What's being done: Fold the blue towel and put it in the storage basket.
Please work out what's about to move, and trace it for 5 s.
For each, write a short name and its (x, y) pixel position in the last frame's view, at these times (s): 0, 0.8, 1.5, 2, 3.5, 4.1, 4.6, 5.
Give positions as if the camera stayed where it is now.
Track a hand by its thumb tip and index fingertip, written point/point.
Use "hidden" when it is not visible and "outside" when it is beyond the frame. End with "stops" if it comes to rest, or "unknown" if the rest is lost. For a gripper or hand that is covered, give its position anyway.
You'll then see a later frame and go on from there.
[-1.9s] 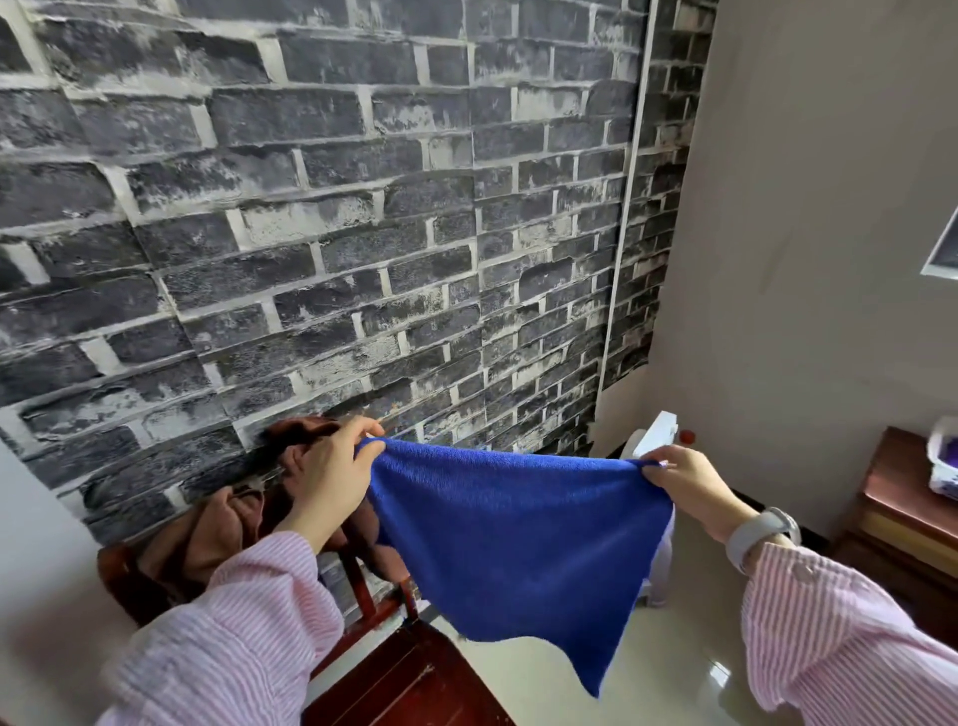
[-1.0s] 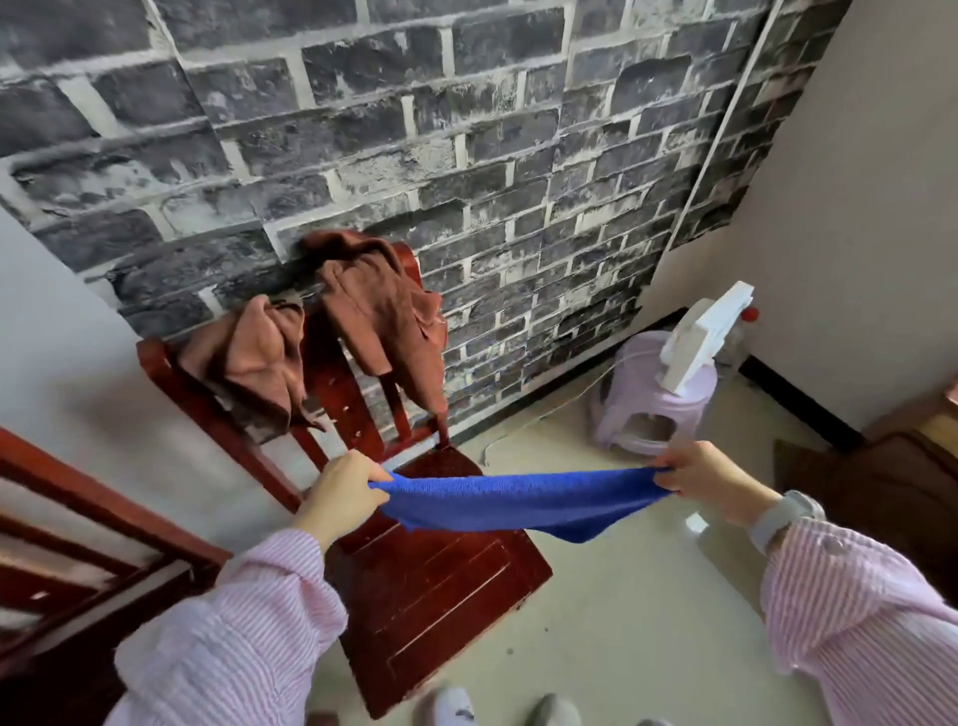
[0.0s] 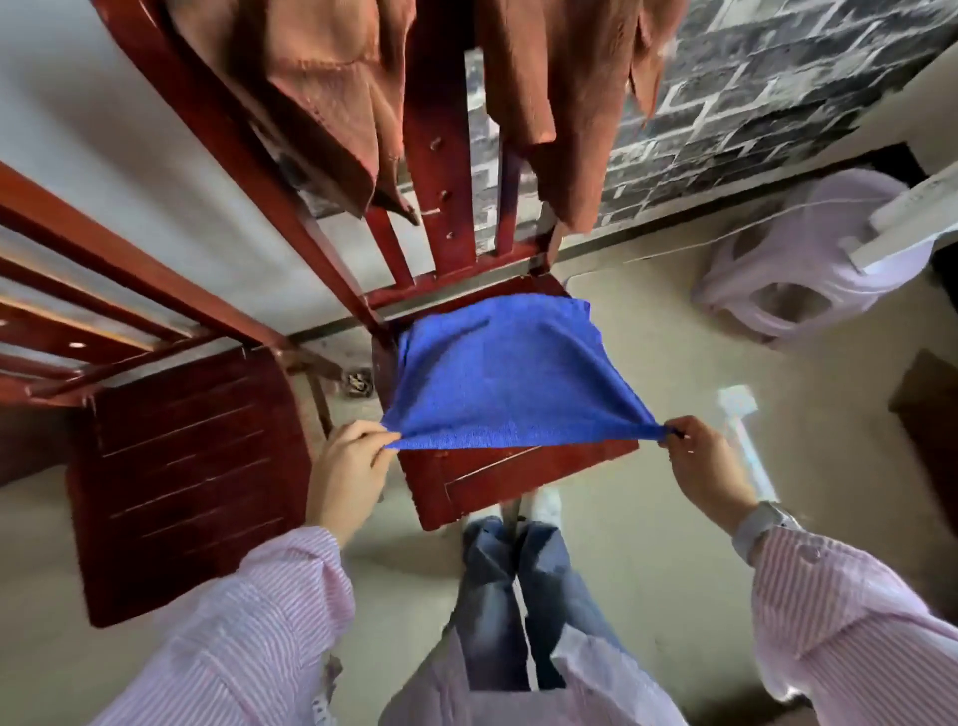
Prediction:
blue towel: (512, 377) (508, 413) (504, 417) (510, 415) (837, 357) (929, 420) (887, 413) (931, 410)
left hand: (385, 452)/(394, 438) (440, 367)/(436, 347) (434, 360)/(435, 359) (421, 359)/(420, 360) (494, 184)/(525, 170) (554, 196)/(728, 223) (572, 181)/(611, 178) (565, 219)/(663, 235)
right hand: (669, 436)/(657, 432) (599, 373)/(584, 350) (581, 356)/(580, 350) (600, 341)/(600, 344) outside outside outside outside

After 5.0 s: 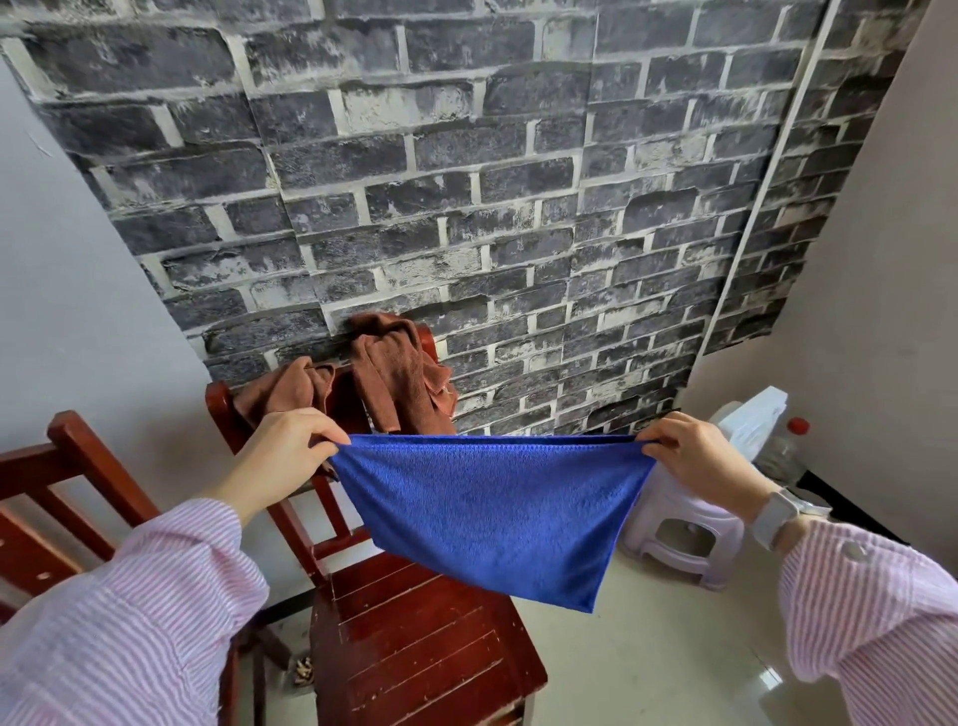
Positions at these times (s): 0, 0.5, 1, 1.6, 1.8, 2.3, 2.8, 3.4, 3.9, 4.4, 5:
blue towel: (491, 509) (478, 519) (430, 519) (380, 545) (402, 621) (417, 662) (412, 639) stops
left hand: (333, 448)/(351, 448) (318, 452)/(334, 445) (274, 489)/(293, 485) (253, 606)/(262, 599) outside/(295, 724) outside (316, 636)/(322, 627) (323, 625)/(326, 615) (328, 624)/(321, 620) (322, 621)/(318, 615) (372, 647)/(360, 619)
right hand: (646, 443)/(637, 439) (642, 442)/(631, 429) (563, 443)/(559, 440) (496, 525)/(493, 520) (516, 630)/(513, 627) (528, 687)/(525, 687) (479, 574)/(476, 574) (490, 567)/(487, 564) (463, 565)/(466, 550) (379, 635)/(373, 610) (430, 615)/(423, 590)

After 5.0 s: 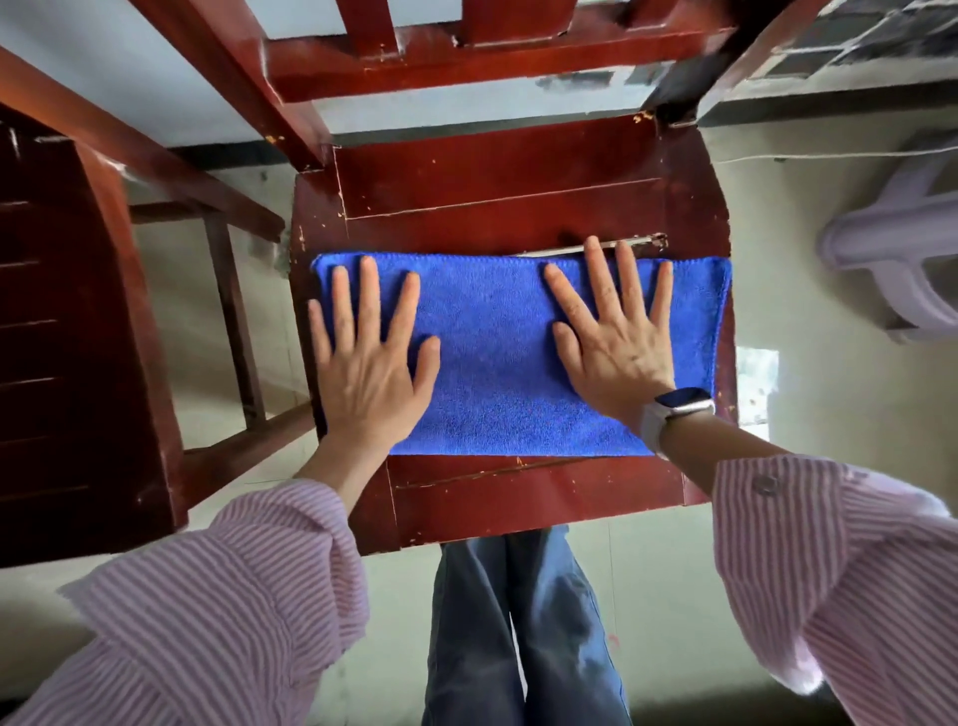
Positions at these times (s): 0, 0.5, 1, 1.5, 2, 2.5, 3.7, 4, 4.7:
blue towel: (516, 356) (507, 355) (506, 355) (476, 359) (446, 359) (432, 362) (429, 342) (429, 342) (427, 360)
left hand: (425, 339)/(404, 276) (517, 406)/(514, 343) (522, 409)/(508, 346) (466, 330)/(497, 329) (486, 400)/(484, 344) (416, 423)/(386, 403) (378, 407)/(355, 350) (399, 394)/(366, 335) (378, 293)/(381, 250)
right hand: (556, 320)/(551, 263) (698, 352)/(704, 352) (682, 353)/(687, 362) (591, 354)/(565, 332) (508, 292)/(476, 229) (396, 274)/(409, 266) (447, 369)/(423, 324) (454, 381)/(444, 321) (493, 430)/(515, 429)

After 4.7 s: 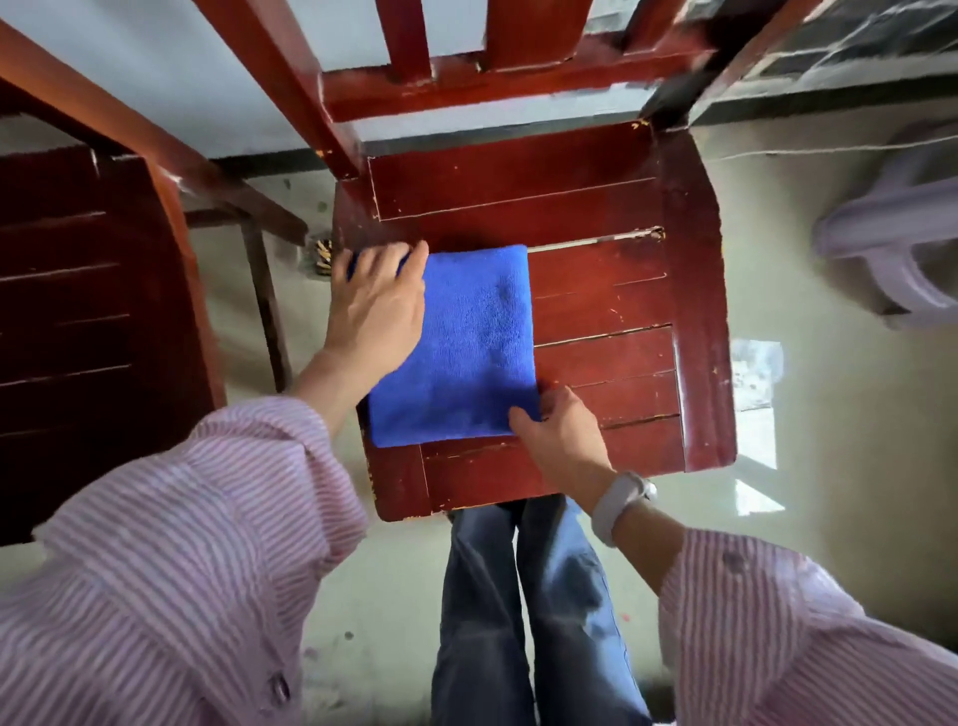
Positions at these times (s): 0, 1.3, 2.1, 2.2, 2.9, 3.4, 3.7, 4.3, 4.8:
blue towel: (454, 344) (623, 424) outside hidden outside outside outside outside outside
left hand: (409, 285)/(410, 248) (533, 388)/(514, 355) unknown
right hand: (513, 405)/(532, 404) (709, 422)/(717, 399) unknown

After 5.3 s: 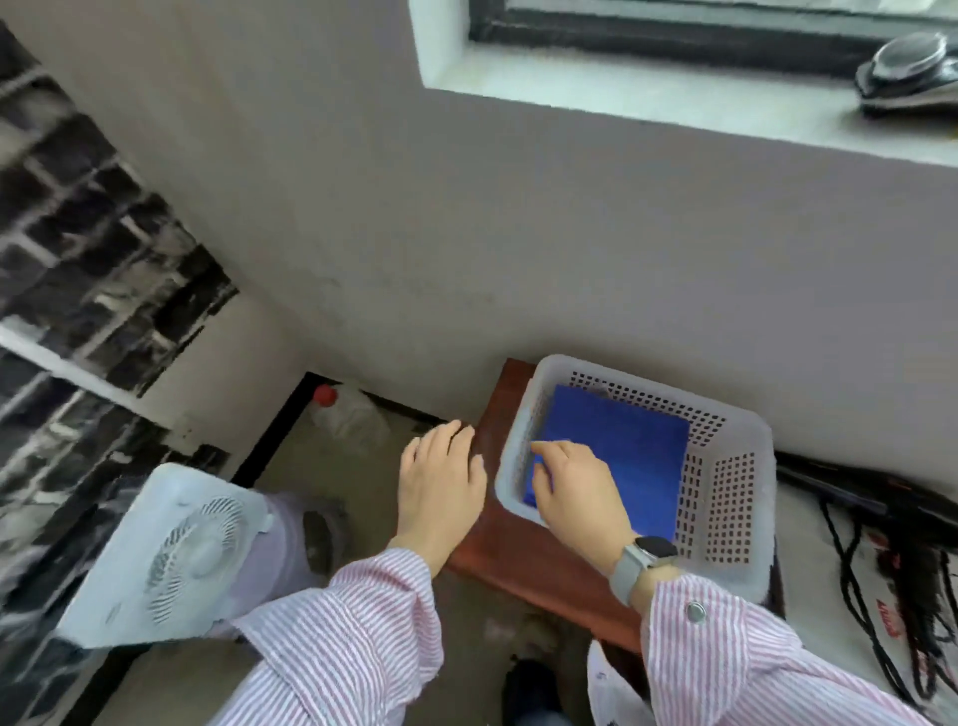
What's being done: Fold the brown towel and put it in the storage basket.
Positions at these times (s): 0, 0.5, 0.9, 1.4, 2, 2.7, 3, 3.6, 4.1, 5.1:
left hand: (475, 456)/(470, 437) outside unknown
right hand: (539, 459)/(530, 437) outside unknown

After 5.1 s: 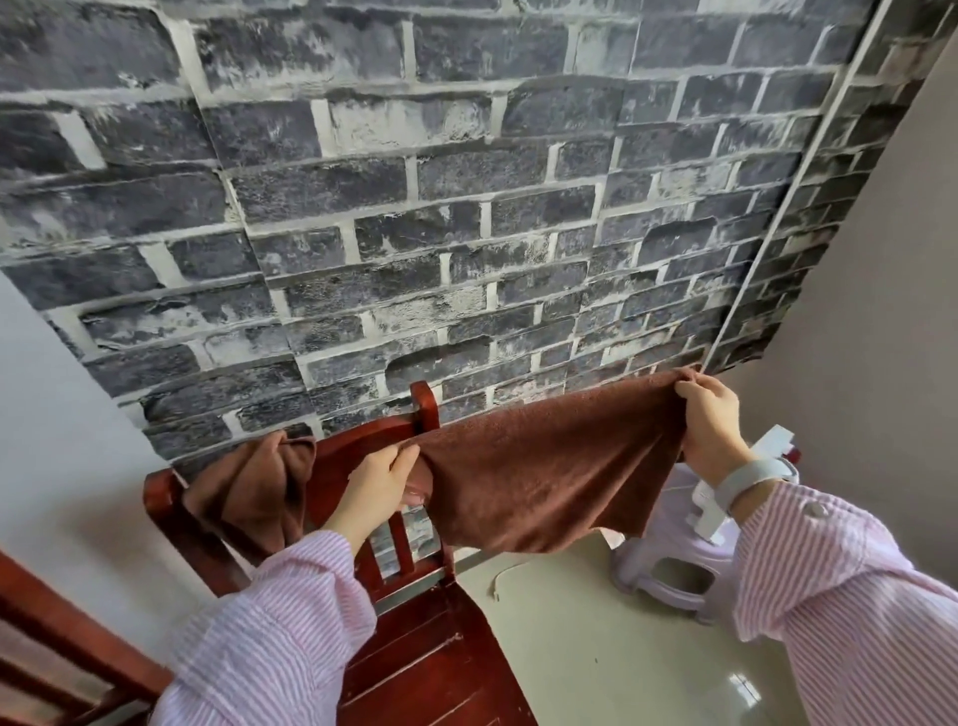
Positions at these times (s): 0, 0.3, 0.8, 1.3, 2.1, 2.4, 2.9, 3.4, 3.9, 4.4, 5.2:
brown towel: (546, 467) (565, 498) (577, 554) (580, 664) (533, 606) (505, 598) (457, 632) (408, 633) (377, 645) outside outside
left hand: (417, 444)/(419, 443) (433, 463)/(442, 460) (449, 497)/(456, 474) (445, 614)/(470, 593) (406, 571)/(413, 546) (378, 565)/(381, 535) (335, 642)/(340, 597) (251, 616)/(263, 604) outside/(240, 720) outside (341, 699)/(332, 668)
right hand: (678, 391)/(670, 384) (688, 433)/(677, 422) (714, 513)/(718, 502) (721, 620)/(705, 603) (685, 569)/(669, 557) (648, 563)/(632, 554) (590, 585)/(569, 572) (528, 542)/(516, 531) (501, 616)/(505, 616) outside (469, 638)/(462, 624)

